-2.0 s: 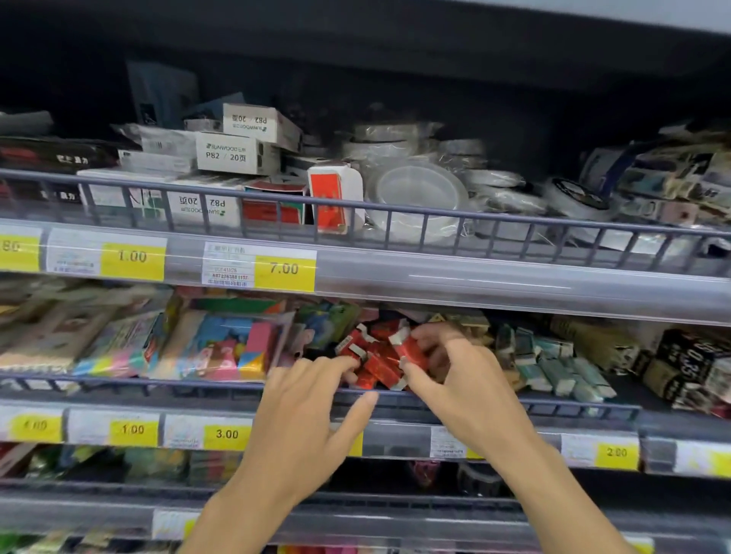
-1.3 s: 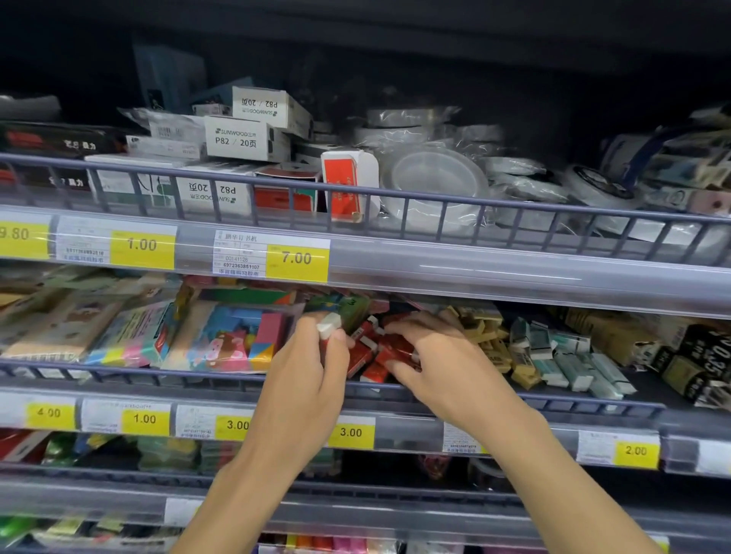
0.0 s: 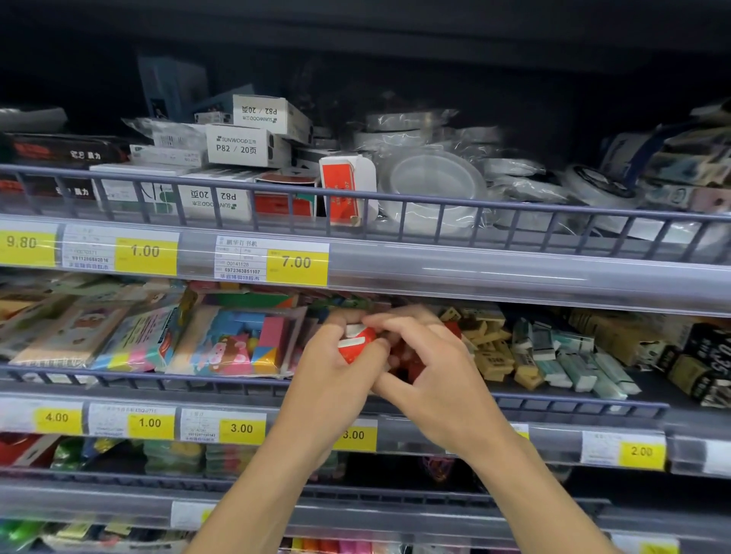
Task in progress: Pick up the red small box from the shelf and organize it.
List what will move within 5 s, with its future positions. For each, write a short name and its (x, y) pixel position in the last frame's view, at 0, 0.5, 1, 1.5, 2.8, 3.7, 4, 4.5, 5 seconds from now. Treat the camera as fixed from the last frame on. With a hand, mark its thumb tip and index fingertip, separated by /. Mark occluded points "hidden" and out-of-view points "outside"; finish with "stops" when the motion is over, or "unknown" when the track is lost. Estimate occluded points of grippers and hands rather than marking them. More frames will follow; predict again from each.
bunch of small red boxes: (355, 343) (348, 344) (357, 356) (351, 358) (357, 361) (334, 354) (323, 354) (259, 462) outside
small red box with white end: hidden (422, 331) (404, 338) (363, 346) hidden hidden hidden hidden hidden
small red box with white end: hidden hidden hidden hidden hidden (419, 335) (416, 322) (391, 473) outside
small red box with white end: hidden hidden hidden hidden (382, 346) (354, 342) (343, 342) (285, 445) hidden
left hand: (385, 339)/(387, 326) (375, 340)/(373, 328) (417, 364)/(382, 324) (382, 358)/(382, 331) (402, 364)/(393, 320) (364, 356)/(360, 325) (354, 356)/(348, 324) (300, 473)/(292, 422) outside
right hand: (367, 371)/(362, 320) (424, 336)/(422, 304) (407, 333)/(405, 317) (412, 335)/(408, 322) (391, 356)/(382, 330) (421, 336)/(411, 316) (419, 325)/(426, 321) (400, 445)/(386, 435) outside

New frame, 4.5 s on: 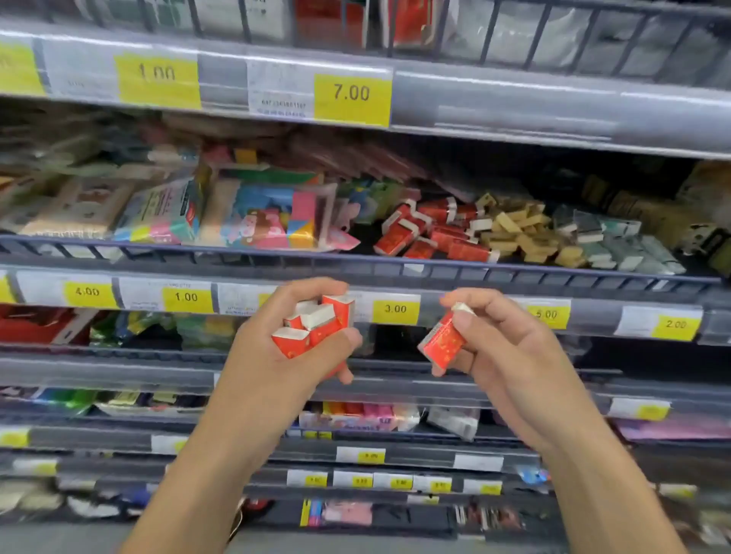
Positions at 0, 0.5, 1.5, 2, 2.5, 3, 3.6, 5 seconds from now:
bunch of small red boxes: (312, 327) outside outside outside outside outside outside outside
small red box with white end: (445, 337) outside outside outside outside outside outside hidden
small red box with white end: (337, 312) hidden hidden hidden hidden outside outside outside
left hand: (355, 336)/(341, 291) outside outside outside outside outside outside outside
right hand: (457, 311)/(438, 304) outside/(369, 542) outside outside outside outside outside outside

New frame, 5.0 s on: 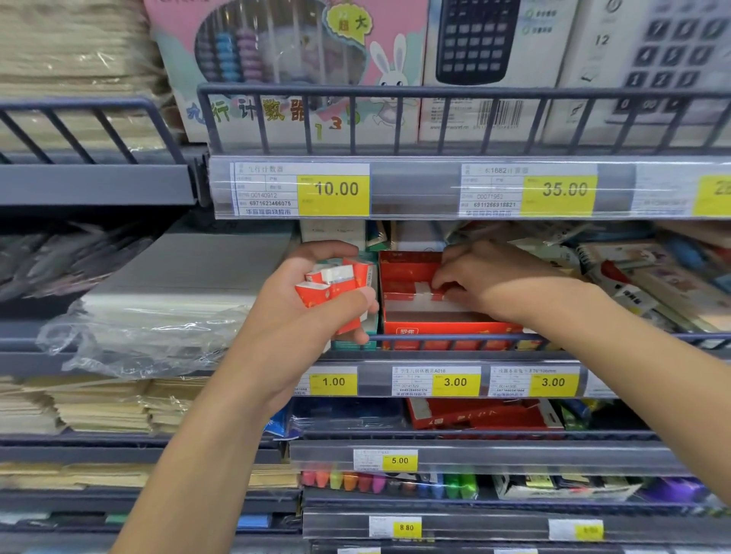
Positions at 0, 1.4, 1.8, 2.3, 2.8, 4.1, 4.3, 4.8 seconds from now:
small red box with white end: hidden (334, 283) (332, 282) (351, 289) (358, 286) (444, 274) (452, 295) (442, 303)
small red box with white end: (360, 276) hidden hidden hidden hidden (343, 271) (343, 270) (348, 276)
left hand: (370, 293)/(356, 257) (361, 294)/(340, 265) (361, 294)/(339, 264) (378, 305)/(352, 275) (398, 305)/(355, 283) (365, 275)/(355, 265) (368, 275)/(357, 267) (371, 288)/(357, 275)
right hand: (442, 288)/(427, 284) (402, 307)/(395, 294) (405, 311)/(399, 299) (384, 275)/(375, 263) (373, 289)/(363, 269) (445, 284)/(433, 262) (455, 298)/(439, 284) (445, 306)/(430, 300)

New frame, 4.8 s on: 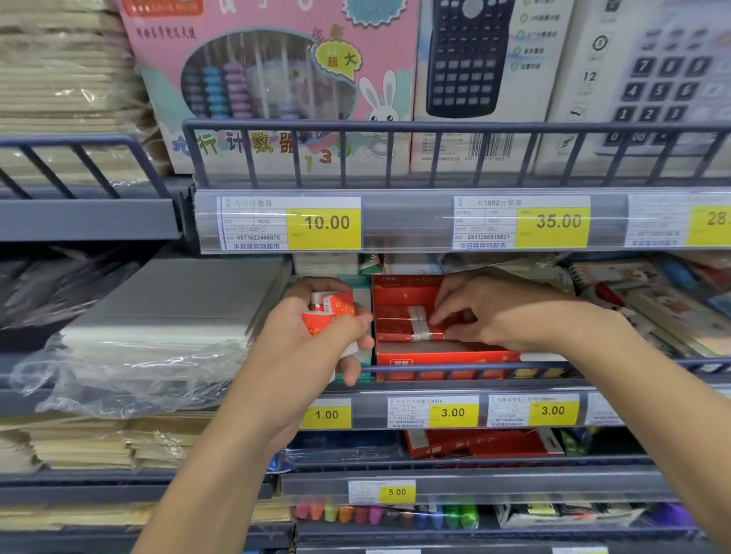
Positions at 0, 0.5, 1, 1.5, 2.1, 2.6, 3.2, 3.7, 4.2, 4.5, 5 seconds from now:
bunch of small red boxes: (327, 313) (347, 318) (333, 313) (324, 311) (315, 309) (327, 311) (344, 324) hidden hidden hidden hidden
small red box with white end: (340, 306) (378, 319) (387, 308) (383, 295) (400, 339) (397, 344) hidden hidden (397, 342) stops
small red box with white end: hidden (351, 308) (344, 304) (332, 302) (328, 297) (344, 301) (378, 317) (399, 304) (442, 300) (448, 337) (444, 342)
small red box with white end: hidden (339, 327) (324, 320) (319, 318) (305, 315) (315, 320) (344, 324) (330, 315) (325, 302) (326, 307) (348, 297)
left hand: (364, 319)/(349, 304) (392, 327)/(383, 315) (391, 315)/(371, 297) (364, 306)/(369, 323) (352, 307)/(350, 307) (370, 307)/(366, 309) (405, 328)/(388, 315) (382, 298)/(382, 301) (342, 309)/(338, 300) (339, 316)/(357, 286) (362, 305)/(376, 261)
right hand: (441, 332)/(425, 325) (399, 312)/(380, 297) (397, 295)/(392, 283) (389, 316)/(374, 281) (411, 338)/(399, 324) (408, 352)/(398, 340) (389, 308)/(379, 302) (415, 303)/(394, 281) (446, 313)/(428, 291) (450, 342)/(431, 327) (441, 352)/(428, 337)

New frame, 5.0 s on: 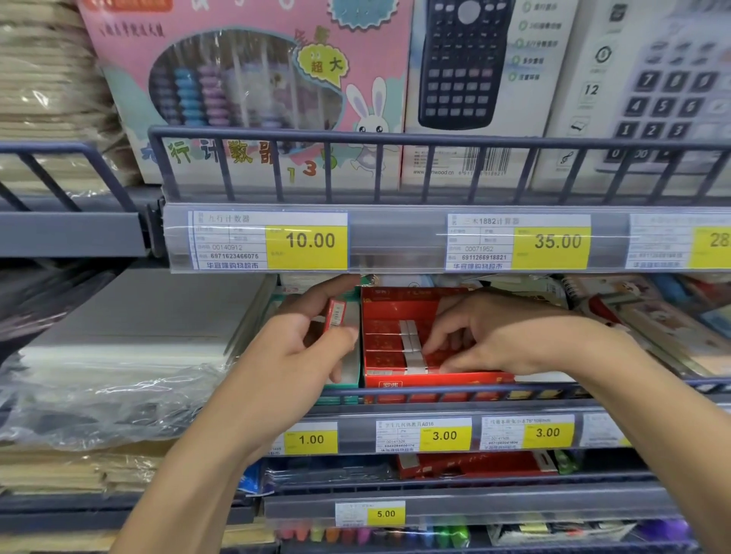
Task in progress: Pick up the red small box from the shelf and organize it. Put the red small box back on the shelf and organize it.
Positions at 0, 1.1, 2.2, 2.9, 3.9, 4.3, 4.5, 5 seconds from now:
small red box with white end: (436, 359) hidden hidden (420, 378) hidden hidden hidden hidden
small red box with white end: (335, 316) (386, 316) (390, 371) hidden hidden hidden hidden hidden
left hand: (350, 325)/(365, 278) (378, 327)/(373, 327) (371, 383)/(376, 370) (324, 507)/(337, 481) outside outside outside outside
right hand: (433, 371)/(419, 354) (401, 320)/(388, 303) (385, 374)/(382, 366) (458, 516)/(440, 503) outside outside outside outside

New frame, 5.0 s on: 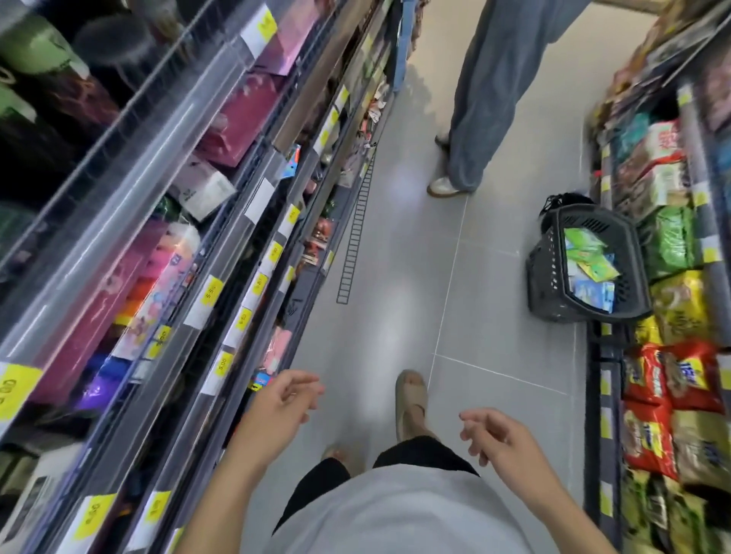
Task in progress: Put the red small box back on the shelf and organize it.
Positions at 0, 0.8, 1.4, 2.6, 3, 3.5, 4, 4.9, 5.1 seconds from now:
left hand: (312, 393)/(318, 383) (152, 156)/(146, 144) outside outside outside unknown
right hand: (472, 426)/(461, 424) (296, 144)/(288, 143) outside outside outside outside outside outside outside

